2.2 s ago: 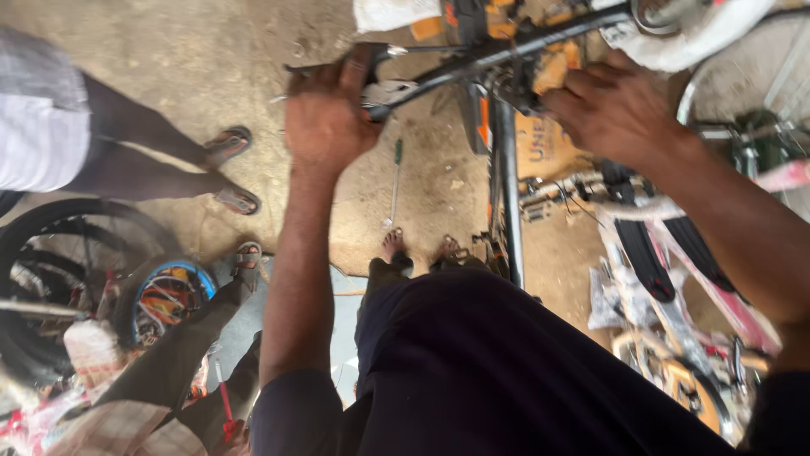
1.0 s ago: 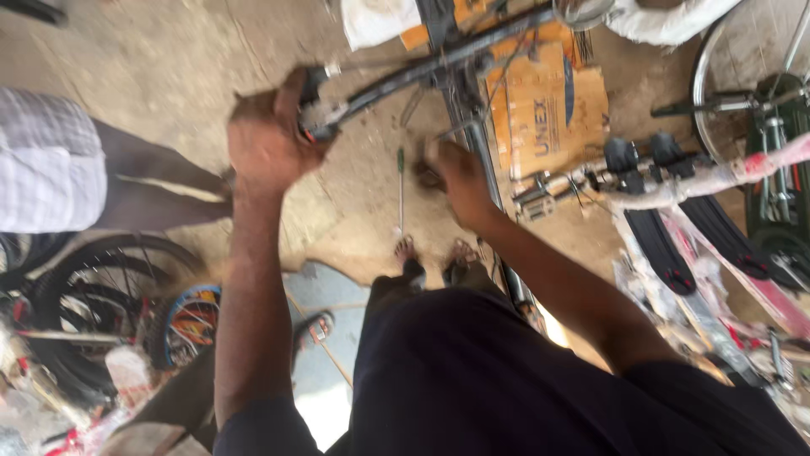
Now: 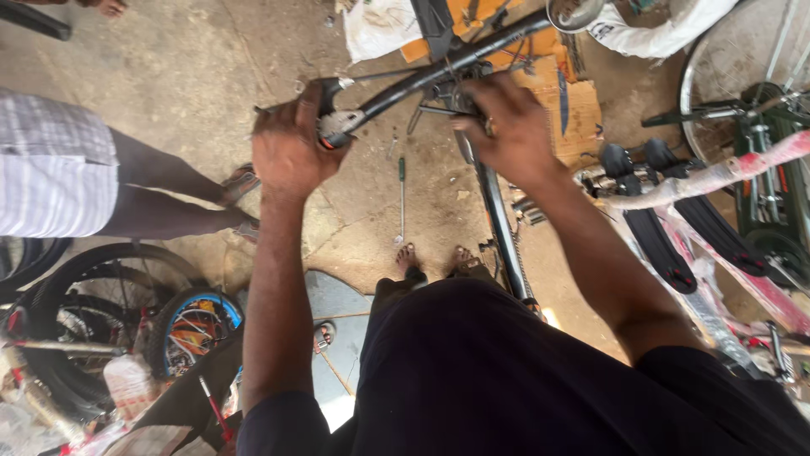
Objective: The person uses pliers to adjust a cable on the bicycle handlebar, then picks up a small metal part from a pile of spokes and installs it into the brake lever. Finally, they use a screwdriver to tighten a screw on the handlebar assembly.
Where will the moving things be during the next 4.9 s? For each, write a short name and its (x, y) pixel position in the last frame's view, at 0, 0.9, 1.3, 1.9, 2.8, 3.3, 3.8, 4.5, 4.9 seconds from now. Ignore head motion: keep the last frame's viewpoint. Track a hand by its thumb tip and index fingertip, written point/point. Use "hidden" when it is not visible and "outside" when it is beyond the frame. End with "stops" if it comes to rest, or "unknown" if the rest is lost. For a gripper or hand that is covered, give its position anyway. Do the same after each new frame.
silver pliers: (332, 125) (336, 139) (341, 137) (349, 132) (348, 117) (346, 134) (495, 217) (607, 128) (598, 125)
dark hex key: (445, 111) (487, 119) (504, 122) (480, 87) (501, 109) (536, 120) (536, 120) (563, 126) (557, 124)
black bicycle with orange accents: (481, 158) (481, 152) (483, 158) (483, 142) (491, 151) (498, 155) (519, 159) (520, 175) (517, 176)
left hand: (348, 130)/(312, 79) (361, 139)/(319, 92) (360, 140)/(325, 91) (369, 131)/(330, 87) (358, 119)/(330, 71) (368, 131)/(336, 98) (535, 212)/(529, 200) (565, 146)/(551, 118) (561, 142)/(547, 124)
right hand: (458, 126)/(470, 97) (429, 155)/(418, 155) (509, 136)/(507, 126) (547, 116)/(509, 103) (505, 115)/(515, 123) (584, 123)/(589, 113) (488, 253)/(506, 214) (655, 141)/(660, 91) (640, 132)/(652, 94)

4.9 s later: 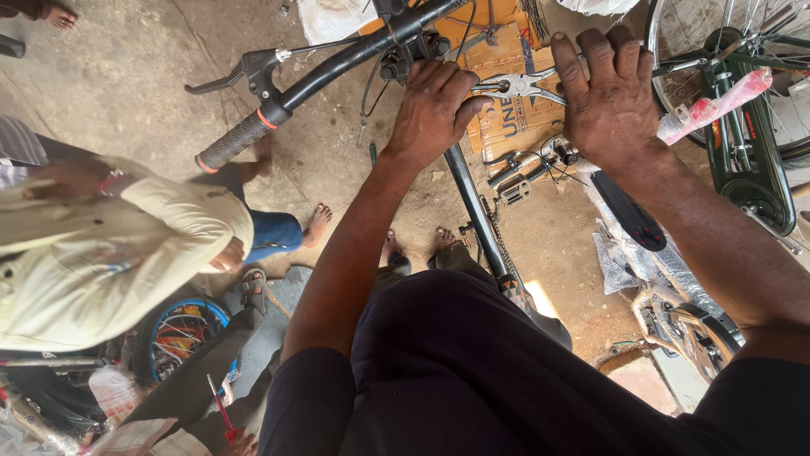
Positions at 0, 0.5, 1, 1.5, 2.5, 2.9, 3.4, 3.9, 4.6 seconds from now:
silver pliers: (524, 85) (539, 83) (550, 117) (535, 110) (526, 132) (537, 128) (533, 120) (531, 123) (516, 161)
dark hex key: (478, 87) (481, 89) (474, 93) (483, 103) (481, 111) (472, 110) (475, 110) (469, 104) (461, 124)
black bicycle with orange accents: (449, 146) (451, 148) (453, 149) (458, 142) (455, 126) (460, 123) (457, 125) (454, 127) (448, 133)
left hand: (488, 106)/(472, 89) (489, 105)/(472, 88) (499, 126)/(468, 94) (507, 119)/(476, 94) (496, 121)/(469, 93) (270, 65)/(218, 59) (259, 90)/(220, 77) (266, 92)/(222, 77) (264, 99)/(219, 95)
right hand: (568, 88)/(568, 46) (579, 90)/(567, 39) (595, 138)/(574, 146) (593, 113)/(568, 123) (559, 172)/(527, 165) (560, 149)/(544, 166) (561, 156)/(540, 163) (581, 151)/(532, 148) (544, 205)/(514, 200)

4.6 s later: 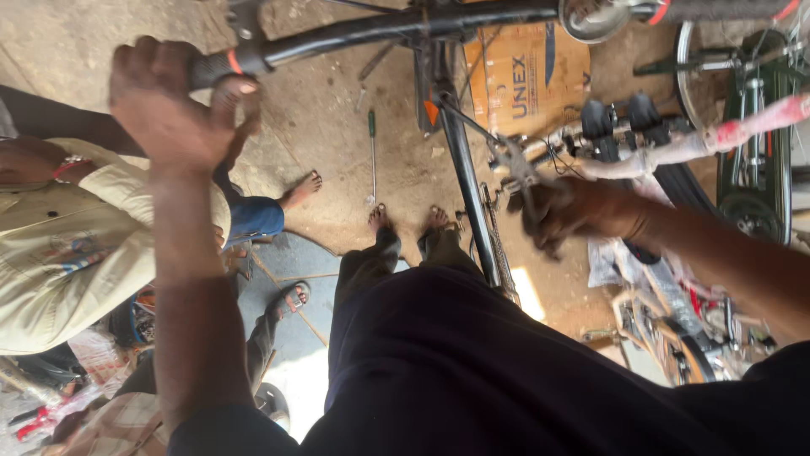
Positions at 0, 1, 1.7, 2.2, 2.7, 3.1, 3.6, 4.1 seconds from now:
silver pliers: (524, 177) (434, 193) (399, 138) (388, 153) (359, 159) (405, 222) (428, 134) (453, 121)
dark hex key: (470, 123) hidden (454, 65) (447, 81) (413, 90) (400, 119) (394, 132) (400, 128)
black bicycle with orange accents: (454, 139) (435, 125) (458, 131) (453, 137) (441, 142) (426, 146) (436, 139) (449, 139)
left hand: (244, 87)/(189, 73) (270, 167)/(248, 162) (306, 172)/(297, 173) (279, 137)/(313, 174) (274, 151)/(291, 173) (277, 174)/(278, 182) (277, 175)/(245, 170) (245, 84)/(192, 26)
right hand: (547, 232)/(516, 217) (424, 254)/(409, 235) (348, 176)/(342, 157) (341, 188)/(333, 170) (323, 193)/(302, 174) (374, 246)/(373, 222) (387, 147)/(392, 136) (400, 118)/(419, 106)

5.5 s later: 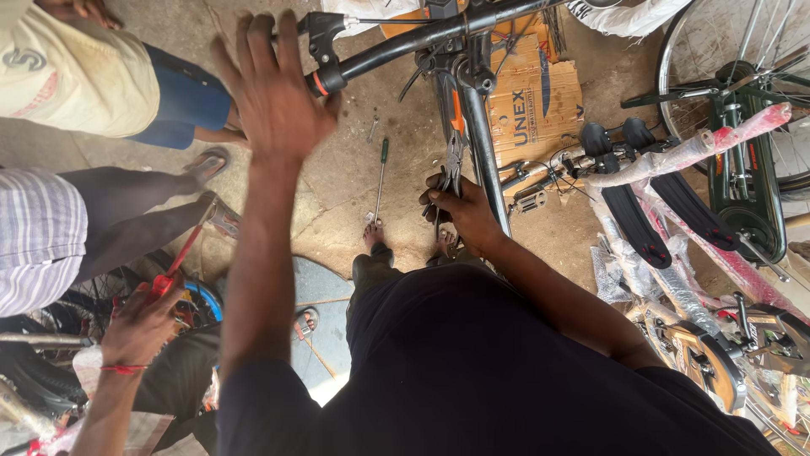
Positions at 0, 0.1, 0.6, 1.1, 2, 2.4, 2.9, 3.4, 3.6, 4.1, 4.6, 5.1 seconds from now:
silver pliers: (452, 175) (448, 176) (434, 171) (435, 166) (325, 51) (330, 47) (326, 52) (324, 46) (327, 83) (567, 150) (588, 101) (610, 51)
dark hex key: (439, 215) (439, 218) (455, 199) (471, 181) (496, 80) (496, 78) (505, 83) (502, 79) (536, 68) (536, 68) (532, 69) (528, 69)
black bicycle with orange accents: (480, 133) (481, 132) (481, 132) (481, 132) (478, 127) (477, 123) (481, 118) (482, 120) (488, 129) (493, 143) (500, 137) (498, 138)
left hand: (321, 74)/(279, 22) (370, 126)/(330, 86) (443, 166)/(433, 161) (441, 148)/(446, 146) (347, 21)/(330, 14) (359, 25)/(343, 17) (351, 24)/(339, 21) (346, 12)/(337, 9) (351, 51)/(347, 45) (513, 131)/(488, 73) (507, 98)/(498, 32) (505, 97)/(493, 33)
right hand: (434, 193)/(430, 187) (434, 194)/(429, 187) (436, 204)/(437, 187) (471, 169)/(462, 173) (526, 77)/(514, 64) (527, 83)/(511, 66) (513, 94)/(520, 68) (490, 89)/(506, 69) (460, 145)/(483, 99) (545, 190)/(541, 190) unknown

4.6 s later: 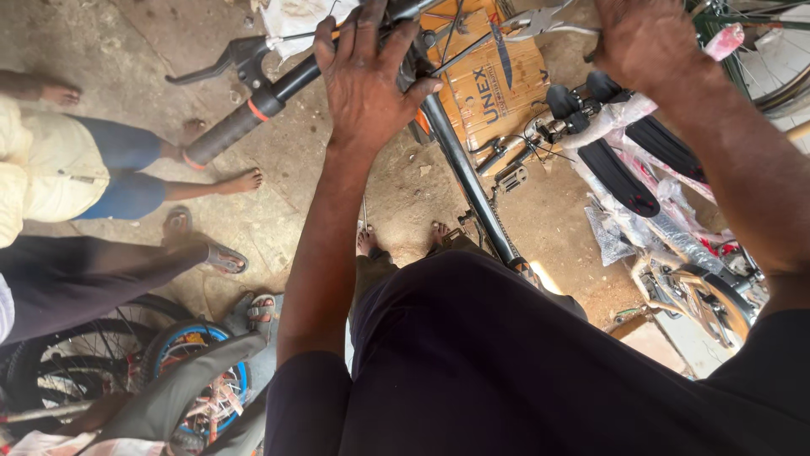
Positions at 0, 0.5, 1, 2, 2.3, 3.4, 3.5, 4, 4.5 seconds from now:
silver pliers: (529, 71) (540, 16) (525, 17) (545, 33) (552, 72) (537, 140) (531, 146) (529, 175) (515, 201)
dark hex key: (461, 52) (461, 52) (460, 52) (478, 59) (486, 76) (485, 123) (481, 134) (488, 157) (502, 167)
black bicycle with orange accents: (442, 127) (441, 128) (440, 128) (443, 119) (446, 123) (463, 151) (459, 156) (459, 173) (434, 189)
left hand: (440, 87)/(411, 25) (439, 86)/(408, 26) (439, 85)/(408, 24) (307, 113)/(249, 124) (311, 116)/(255, 127) (326, 148)/(268, 149) (322, 157)/(265, 156) (326, 182)/(274, 174) (311, 207)/(282, 179)

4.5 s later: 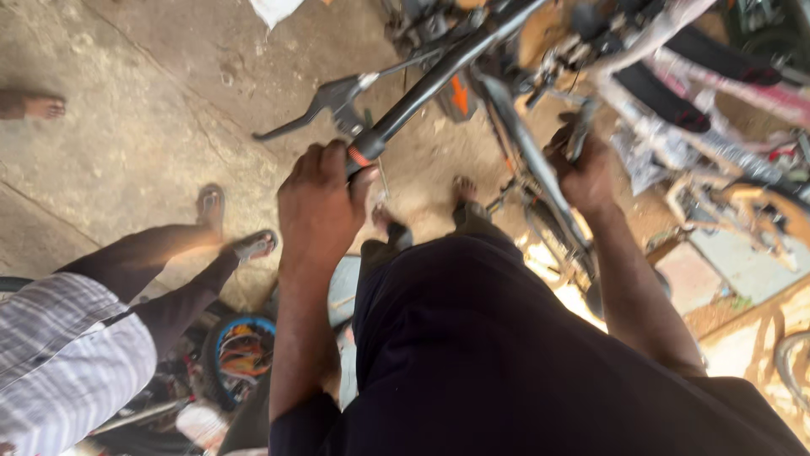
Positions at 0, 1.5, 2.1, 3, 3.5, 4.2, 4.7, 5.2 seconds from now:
silver pliers: (580, 130) (553, 135) (583, 127) hidden hidden hidden hidden outside
black bicycle with orange accents: (516, 127) (476, 117) (520, 112) (494, 148) (489, 127) (482, 99) outside outside
left hand: (378, 170)/(344, 144) (365, 185)/(303, 110) (362, 165)/(299, 115) (215, 169)/(186, 130) (83, 95)/(65, 74) outside outside outside
right hand: (550, 148)/(560, 122) (520, 154)/(524, 139) (548, 115)/(573, 89) (619, 98)/(617, 100) unknown

